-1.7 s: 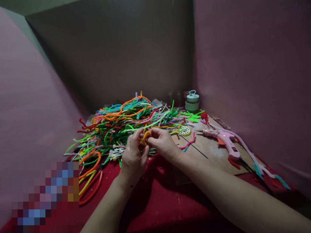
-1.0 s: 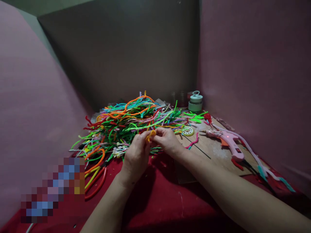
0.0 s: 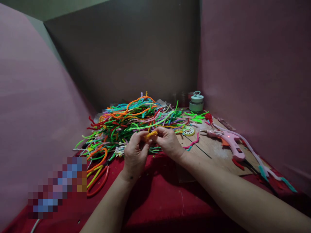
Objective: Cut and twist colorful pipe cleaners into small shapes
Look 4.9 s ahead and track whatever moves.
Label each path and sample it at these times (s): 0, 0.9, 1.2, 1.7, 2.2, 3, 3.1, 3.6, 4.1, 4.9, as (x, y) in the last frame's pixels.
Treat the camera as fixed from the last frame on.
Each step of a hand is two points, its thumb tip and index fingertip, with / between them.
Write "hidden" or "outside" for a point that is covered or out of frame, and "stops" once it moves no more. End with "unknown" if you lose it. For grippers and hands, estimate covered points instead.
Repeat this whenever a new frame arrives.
left hand: (151, 142)/(149, 134) (151, 141)/(151, 137) (148, 143)/(149, 140) (152, 146)/(154, 133) (154, 151)/(156, 141) (151, 139)/(150, 139) (152, 139)/(151, 140) (154, 138)/(155, 142) (151, 139)/(151, 141) (154, 142)/(152, 143)
right hand: (150, 136)/(151, 138) (153, 137)/(155, 138) (151, 138)/(153, 138) (152, 139)/(152, 139) (154, 140)/(153, 140) (152, 133)/(153, 137) (153, 131)/(154, 136) (154, 132)/(156, 136) (149, 135)/(153, 138) (151, 143)/(154, 143)

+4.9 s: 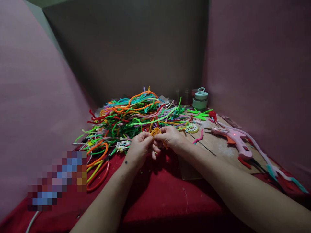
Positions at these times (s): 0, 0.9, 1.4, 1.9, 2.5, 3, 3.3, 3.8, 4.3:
left hand: (157, 138)/(155, 139) (157, 137)/(152, 137) (158, 136)/(152, 137) (157, 138)/(155, 136) (159, 139)/(157, 139) (157, 142)/(154, 143) (154, 137)/(152, 133) (159, 139)/(157, 142) (159, 142)/(155, 146)
right hand: (154, 138)/(156, 139) (154, 132)/(155, 133) (157, 130)/(158, 134) (156, 133)/(157, 136) (155, 128)/(156, 131) (156, 128)/(158, 131) (156, 128)/(156, 130) stops

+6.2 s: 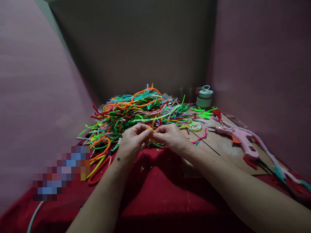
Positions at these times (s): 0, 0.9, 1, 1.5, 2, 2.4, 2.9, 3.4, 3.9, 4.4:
left hand: (154, 130)/(152, 133) (155, 129)/(154, 133) (155, 128)/(153, 132) (156, 132)/(157, 133) (154, 128)/(152, 130) (154, 129)/(151, 132) (155, 130)/(152, 132) (155, 130)/(156, 128) (155, 131)/(154, 134) (154, 138)/(154, 140)
right hand: (153, 134)/(154, 139) (155, 133)/(156, 138) (156, 131)/(157, 137) (156, 133)/(157, 135) (155, 134)/(155, 135) (154, 134)/(154, 136) (154, 135)/(156, 138) (155, 137)/(154, 138) (151, 141)/(154, 144) (154, 135)/(154, 137)

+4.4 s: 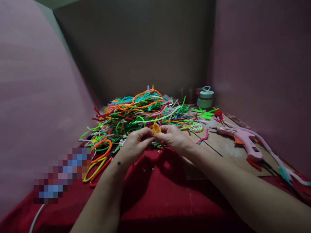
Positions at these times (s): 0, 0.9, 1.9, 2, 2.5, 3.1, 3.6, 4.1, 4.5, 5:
yellow-orange pipe cleaner: (156, 129) (154, 130) (155, 128) (153, 129) (155, 132) (151, 132) (150, 139) (155, 133) (162, 121) (163, 123)
left hand: (156, 139)/(156, 141) (153, 142)/(154, 140) (153, 134)/(157, 133) (153, 132)/(157, 133) (159, 134)/(157, 137) (158, 136)/(155, 139) (154, 130)/(153, 136) (158, 133)/(157, 136) (157, 131)/(158, 127) (165, 132)/(165, 142)
right hand: (155, 136)/(155, 138) (155, 138)/(158, 141) (155, 136)/(158, 137) (154, 137)/(157, 137) (154, 142)/(159, 142) (153, 144)/(156, 143) (153, 143)/(153, 143) (153, 142)/(156, 144) (160, 122)/(160, 124) (160, 125)/(161, 127)

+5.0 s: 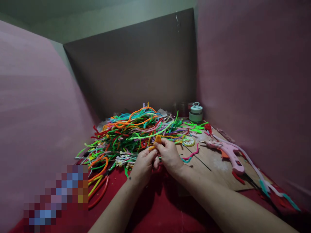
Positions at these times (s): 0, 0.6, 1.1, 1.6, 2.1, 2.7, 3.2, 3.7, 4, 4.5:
yellow-orange pipe cleaner: (157, 141) (160, 138) (155, 143) (152, 144) (154, 144) (153, 145) (152, 145) (152, 147) stops
left hand: (159, 150)/(159, 159) (150, 146)/(150, 150) (151, 149)/(151, 156) (150, 146)/(148, 156) (151, 148)/(150, 155) (146, 144)/(149, 150) (153, 149)/(153, 149) (152, 149)/(154, 150) stops
right hand: (154, 143)/(155, 145) (157, 138)/(159, 143) (152, 145)/(153, 149) (155, 138)/(151, 148) (149, 147)/(150, 152) (153, 145)/(151, 148) (153, 145)/(154, 148) (153, 144)/(153, 147) (152, 147)/(152, 147) (151, 149)/(153, 149)

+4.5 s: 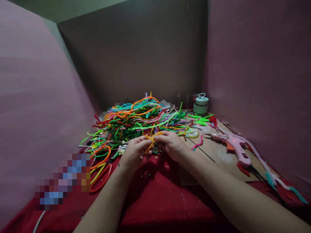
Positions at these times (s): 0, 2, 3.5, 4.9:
scissors with red and yellow handles: (101, 171) (102, 181) (155, 160) (153, 159)
left hand: (154, 141)/(154, 141) (88, 193)/(98, 182) (150, 168)/(147, 153) (146, 167)/(145, 154)
right hand: (154, 139)/(155, 139) (156, 138)/(157, 137) (156, 134)/(158, 132) (157, 135)/(159, 132)

